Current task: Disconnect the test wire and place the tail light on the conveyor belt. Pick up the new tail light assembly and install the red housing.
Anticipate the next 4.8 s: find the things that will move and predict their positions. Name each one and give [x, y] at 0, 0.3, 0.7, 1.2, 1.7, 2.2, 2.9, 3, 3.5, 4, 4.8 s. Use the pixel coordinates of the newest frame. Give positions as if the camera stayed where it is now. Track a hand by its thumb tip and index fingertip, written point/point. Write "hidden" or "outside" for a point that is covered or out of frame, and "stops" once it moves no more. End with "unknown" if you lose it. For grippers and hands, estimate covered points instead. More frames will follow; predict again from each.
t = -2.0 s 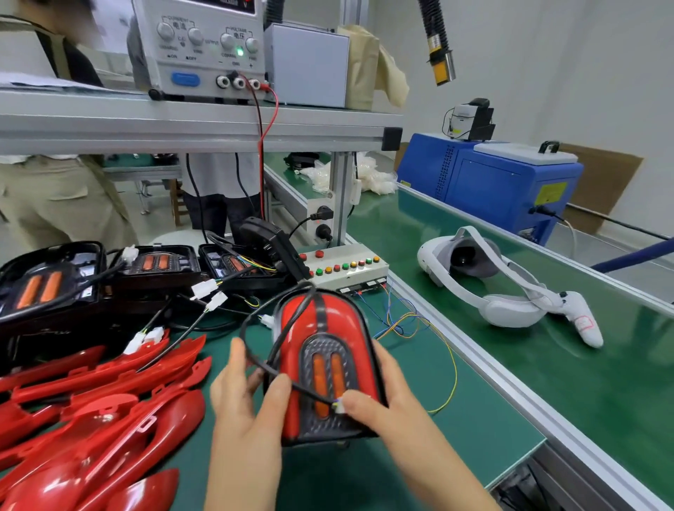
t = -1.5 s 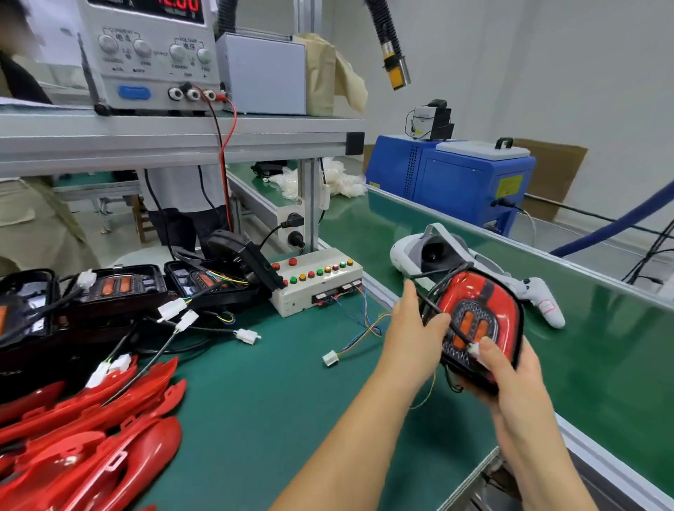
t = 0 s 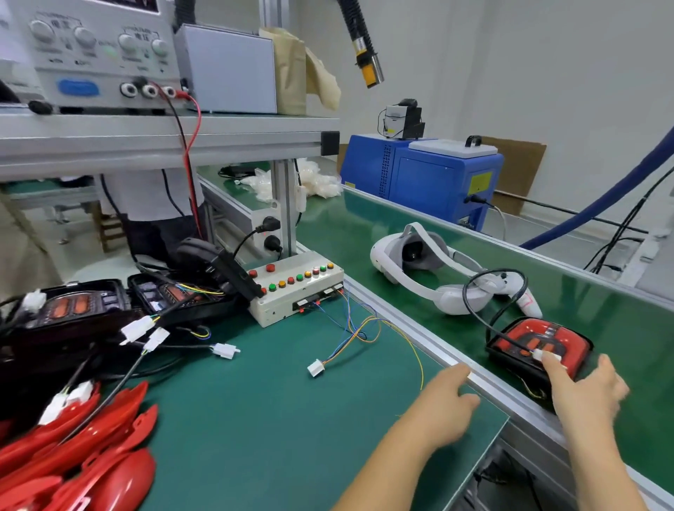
black tail light with red covers and cable: [540, 350] [486, 364] stops
black tail light with orange strips and cable: outside outside outside outside outside outside [23, 388] [96, 393] [232, 427] [254, 414] [238, 425]
left hand: [471, 394]/[471, 376] [442, 405]/[448, 387] [391, 405]/[392, 375] [197, 469]/[211, 439] outside outside outside outside outside/[110, 457] outside outside
right hand: [539, 350]/[599, 356] [505, 355]/[532, 337] [450, 369]/[450, 357] [241, 425]/[233, 407] outside/[6, 320] outside/[1, 336] [80, 390]/[55, 348] [146, 400]/[143, 348] [276, 425]/[263, 390] [300, 413]/[296, 371] [308, 412]/[285, 395]

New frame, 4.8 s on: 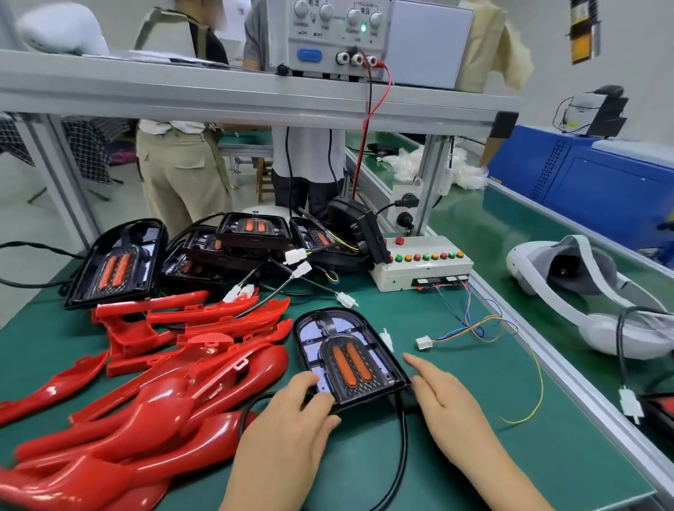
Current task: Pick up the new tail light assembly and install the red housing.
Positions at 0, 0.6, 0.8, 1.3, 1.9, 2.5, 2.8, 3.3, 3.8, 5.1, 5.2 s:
black tail light with orange strips and cable: [350, 359] [357, 380] [362, 388] [367, 407] [373, 413] [357, 410] stops
curved red plastic housing piece: [240, 323] [240, 323] [240, 323] [249, 321] [263, 302] [363, 339] [370, 352] [369, 357] stops
left hand: [338, 445]/[332, 420] [314, 479]/[322, 444] [317, 420]/[323, 411] [258, 314]/[251, 305] [281, 289]/[277, 288] [385, 338]/[374, 322] [389, 347]/[381, 328] [383, 347]/[368, 337] [366, 333]/[373, 343] [369, 333]/[361, 358] [372, 330]/[362, 350]
right hand: [412, 375]/[394, 352] [407, 358]/[406, 343] [386, 322]/[392, 318] [397, 348]/[396, 358] [416, 343]/[397, 360] [424, 343]/[390, 348] [424, 348]/[389, 355] [413, 359]/[396, 356] [403, 354]/[387, 354] [413, 346]/[394, 343] [413, 346]/[396, 343]

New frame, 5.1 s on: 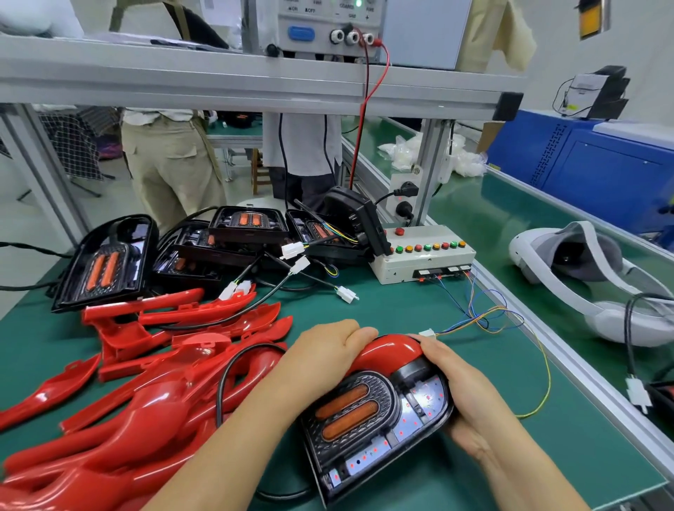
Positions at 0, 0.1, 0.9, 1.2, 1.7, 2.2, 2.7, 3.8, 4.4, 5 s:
left hand: [371, 328]/[363, 355] [374, 325]/[365, 346] [384, 353]/[384, 335] [382, 350]/[383, 339] [362, 331]/[355, 342] [351, 337]/[369, 297] [353, 297]/[366, 361] [338, 343]/[340, 333] [352, 330]/[348, 329] [196, 346]/[199, 348]
right hand: [418, 341]/[397, 338] [417, 341]/[399, 339] [417, 339]/[399, 342] [411, 349]/[399, 343] [410, 349]/[403, 344] [418, 343]/[398, 340] [425, 342]/[406, 344] [419, 351]/[410, 347] [421, 358]/[400, 350] [419, 368]/[397, 366]

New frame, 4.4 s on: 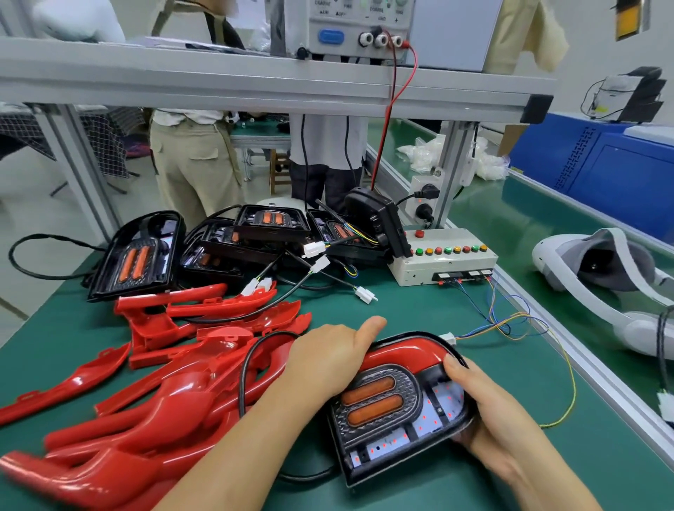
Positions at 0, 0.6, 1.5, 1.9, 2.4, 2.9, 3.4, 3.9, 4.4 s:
curved red plastic housing piece: [388, 354] [384, 360] [384, 357] [381, 357] [380, 359] [380, 363] stops
curved red plastic housing piece: hidden [222, 365] [231, 394] [222, 375] [221, 322] [426, 428] stops
left hand: [371, 330]/[367, 329] [220, 339]/[223, 341] [276, 369]/[262, 353] [271, 350]/[255, 348] [242, 307]/[238, 318] [430, 453]/[418, 425] [419, 464]/[411, 426] [409, 471]/[409, 426] [422, 458]/[413, 427]
right hand: [441, 361]/[420, 352] [439, 370]/[415, 368] [445, 363]/[418, 367] [443, 366]/[418, 371] [453, 372]/[422, 376] [466, 372]/[416, 386] [468, 375]/[417, 384] [467, 377]/[417, 384] [447, 387]/[420, 376]

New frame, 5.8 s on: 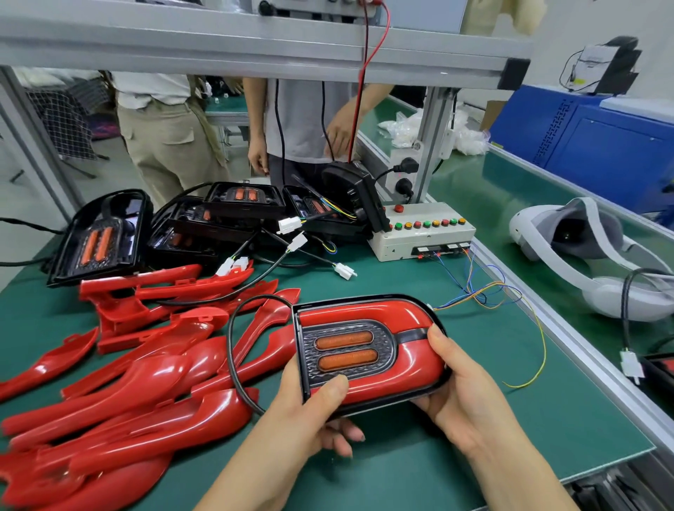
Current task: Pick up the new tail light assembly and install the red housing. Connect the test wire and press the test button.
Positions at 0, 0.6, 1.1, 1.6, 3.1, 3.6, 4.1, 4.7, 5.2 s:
black tail light with orange strips and cable: [360, 352] [363, 348] [364, 355] [398, 345] hidden [398, 373] [384, 375] stops
curved red plastic housing piece: [360, 312] [363, 307] [359, 313] [384, 308] hidden [369, 338] [356, 348] stops
curved red plastic housing piece: [384, 382] [387, 378] [393, 383] [430, 367] hidden [438, 375] [421, 373] stops
left hand: [351, 384]/[338, 343] [345, 370]/[334, 334] [343, 383]/[333, 344] [302, 333]/[317, 329] unknown
right hand: [421, 333]/[401, 334] [430, 322]/[403, 324] [427, 331]/[407, 330] [444, 316]/[423, 319] unknown

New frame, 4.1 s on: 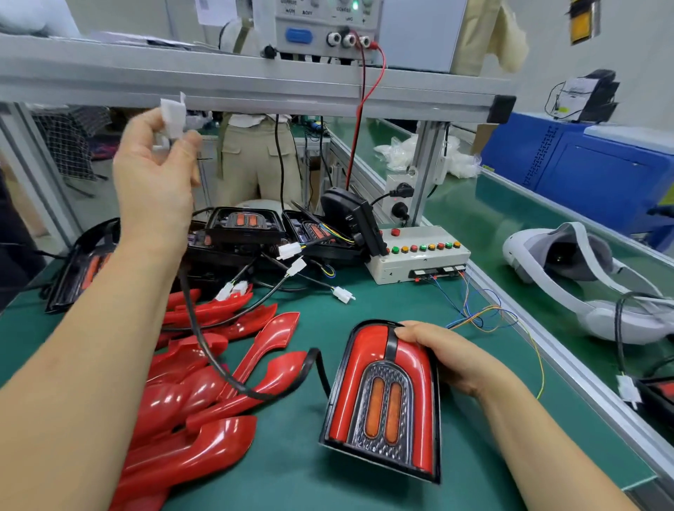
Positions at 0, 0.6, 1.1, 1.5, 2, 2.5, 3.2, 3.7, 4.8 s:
black tail light with orange strips and cable: [384, 402] [389, 400] [389, 400] [389, 400] [389, 400] [389, 400] [389, 400] [390, 401] [400, 407]
curved red plastic housing piece: [421, 400] [425, 397] [425, 397] [425, 397] [425, 397] [425, 397] [425, 397] [426, 396] [435, 398]
multicolored test wire with white connector: hidden [424, 335] [427, 332] [424, 301] [411, 308] [412, 321] [415, 324] [403, 330] [412, 336]
left hand: [188, 125]/[183, 117] [274, 228]/[278, 227] [356, 285]/[361, 277] [378, 295]/[379, 289] [389, 296]/[390, 292] [391, 313]/[395, 308] [384, 318]/[383, 296] [359, 370]/[354, 361] [358, 393]/[351, 362]
right hand: [392, 335]/[379, 340] [444, 308]/[433, 300] [428, 345]/[435, 335] [432, 307]/[422, 304] [417, 310]/[410, 309] [416, 331]/[416, 329] [424, 325]/[417, 324] [415, 332]/[400, 323] [450, 301]/[443, 306]

